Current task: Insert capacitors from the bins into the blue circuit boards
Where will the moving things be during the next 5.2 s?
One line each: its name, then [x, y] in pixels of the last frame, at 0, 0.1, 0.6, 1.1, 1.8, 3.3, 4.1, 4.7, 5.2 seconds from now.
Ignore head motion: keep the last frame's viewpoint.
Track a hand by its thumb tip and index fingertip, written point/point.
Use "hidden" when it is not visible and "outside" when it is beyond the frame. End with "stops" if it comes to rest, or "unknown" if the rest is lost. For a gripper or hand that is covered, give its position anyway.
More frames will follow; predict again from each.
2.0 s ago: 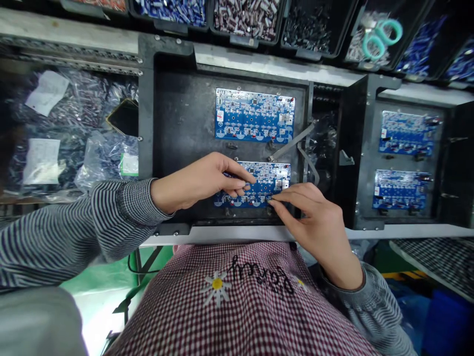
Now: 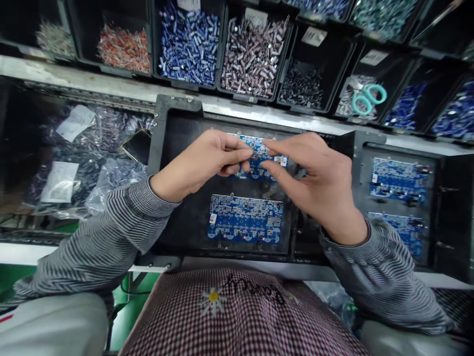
small dark capacitors: [251, 155] [266, 159] [316, 168] [307, 174] hidden hidden hidden hidden hidden
brown capacitors: hidden hidden hidden [283, 14] [317, 157] [310, 148] [308, 198] [324, 201] [320, 198]
left hand: [256, 153]/[253, 166] [270, 161]/[267, 174] [262, 47]/[267, 27] [298, 8]/[293, 11] [316, 157]/[322, 162] [309, 153]/[310, 157] [313, 196]/[311, 197] [310, 168]/[319, 174] [304, 99]/[310, 100]
right hand: [270, 165]/[258, 155] [276, 165]/[264, 159] [324, 172]/[316, 170] [313, 175]/[304, 177] [327, 161]/[320, 159] [320, 147]/[314, 152] [311, 212]/[308, 215] [330, 208]/[326, 207] [327, 203]/[323, 202]

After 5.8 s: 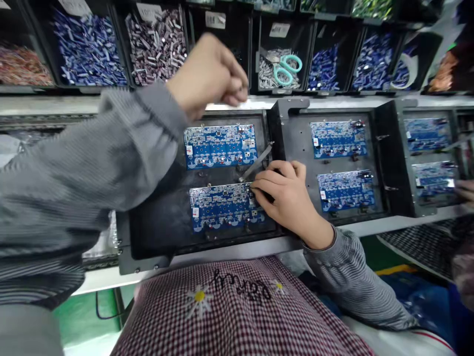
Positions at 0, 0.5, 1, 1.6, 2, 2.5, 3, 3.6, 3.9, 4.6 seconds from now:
small black capacitor: [245, 97] [255, 184] [254, 183] [249, 182] hidden hidden hidden hidden hidden hidden
small black capacitor: hidden hidden hidden hidden [272, 99] [243, 120] [243, 120] hidden hidden hidden
blue capacitors: hidden hidden hidden hidden hidden hidden outside [238, 114] [237, 121] [235, 115]
left hand: [263, 110]/[261, 112] [254, 180]/[262, 171] [226, 75]/[224, 66] [229, 61]/[232, 59] [271, 102]/[279, 94] unknown
right hand: [256, 188]/[253, 190] [262, 186]/[257, 185] [259, 184]/[256, 187] [260, 186]/[252, 187] [280, 101]/[270, 106] [252, 114]/[249, 125] [251, 115]/[247, 126] [251, 117]/[248, 128] [249, 115]/[245, 127] [247, 115]/[250, 124]

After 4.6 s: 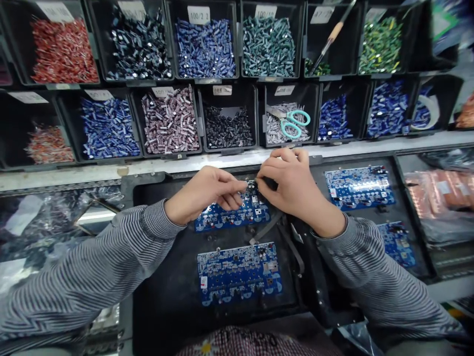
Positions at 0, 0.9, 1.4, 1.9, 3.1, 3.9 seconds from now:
blue capacitors: [247, 185] [258, 191] [277, 246] [268, 251] hidden hidden
handful of dark capacitors: hidden hidden hidden [215, 142] [253, 257] [255, 275]
left hand: [252, 187]/[245, 198] [212, 133]/[220, 133] unknown
right hand: [259, 178]/[261, 184] [261, 196]/[260, 198] [285, 250]/[277, 247] [273, 253]/[268, 251] [273, 256]/[264, 252] [279, 269]/[276, 267]

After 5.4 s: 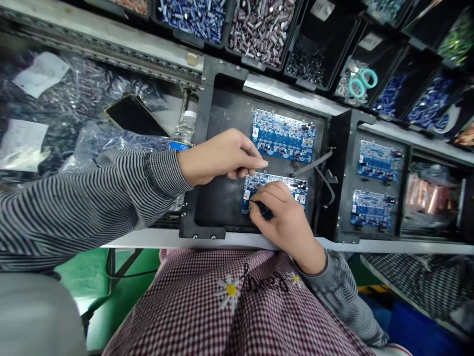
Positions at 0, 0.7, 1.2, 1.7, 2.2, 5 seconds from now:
black tray with two blue circuit boards: [259, 160] [259, 160] [259, 160] [259, 160] [259, 160] [408, 173]
left hand: [266, 166]/[266, 171] [260, 166]/[266, 172] [261, 163]/[267, 169] [266, 164]/[275, 161] [264, 155]/[268, 165] unknown
right hand: [255, 203]/[250, 207] [255, 204]/[248, 201] [256, 196]/[250, 198] [274, 169]/[268, 164] [264, 134]/[260, 140] [299, 188]/[298, 197]

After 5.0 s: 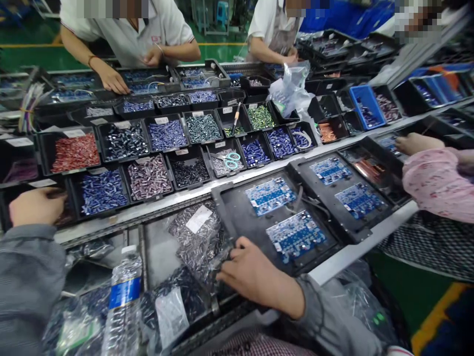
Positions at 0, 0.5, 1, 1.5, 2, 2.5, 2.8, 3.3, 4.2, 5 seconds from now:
black tray with two blue circuit boards: [276, 222] [297, 216] stops
black tray with two blue circuit boards: hidden outside outside outside [183, 272] stops
small orange capacitor: hidden [59, 202] outside outside [197, 279] [176, 275] [188, 271] [185, 279] hidden hidden
small orange capacitor: hidden hidden hidden hidden hidden hidden hidden hidden [136, 231] [170, 225]
right hand: [220, 276]/[230, 279] [176, 319]/[181, 324] [193, 318]/[190, 317] [190, 309]/[185, 295] [213, 275]/[208, 262] [180, 278]/[177, 279] [191, 268]/[190, 272] [187, 278]/[186, 284] [152, 245]/[142, 239] [174, 221]/[175, 229]

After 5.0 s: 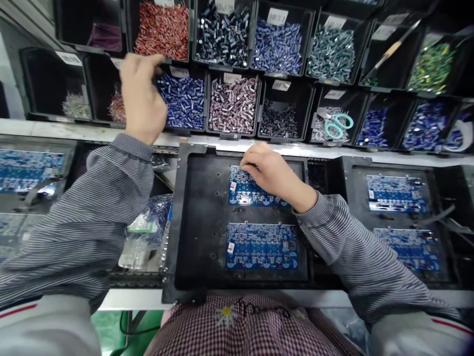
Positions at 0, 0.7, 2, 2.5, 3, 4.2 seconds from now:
handful of blue capacitors: hidden [190, 75] [238, 260] [245, 268] [255, 264] [268, 259]
left hand: [160, 93]/[170, 67] [196, 76]/[196, 66] [243, 263]/[240, 272] [244, 274]/[249, 270] [254, 271]/[257, 273] [270, 265]/[271, 268]
right hand: [246, 165]/[245, 174] [252, 171]/[238, 169] [254, 275]/[246, 274] [256, 281]/[243, 277] [275, 276]/[269, 276] [293, 273]/[293, 279]

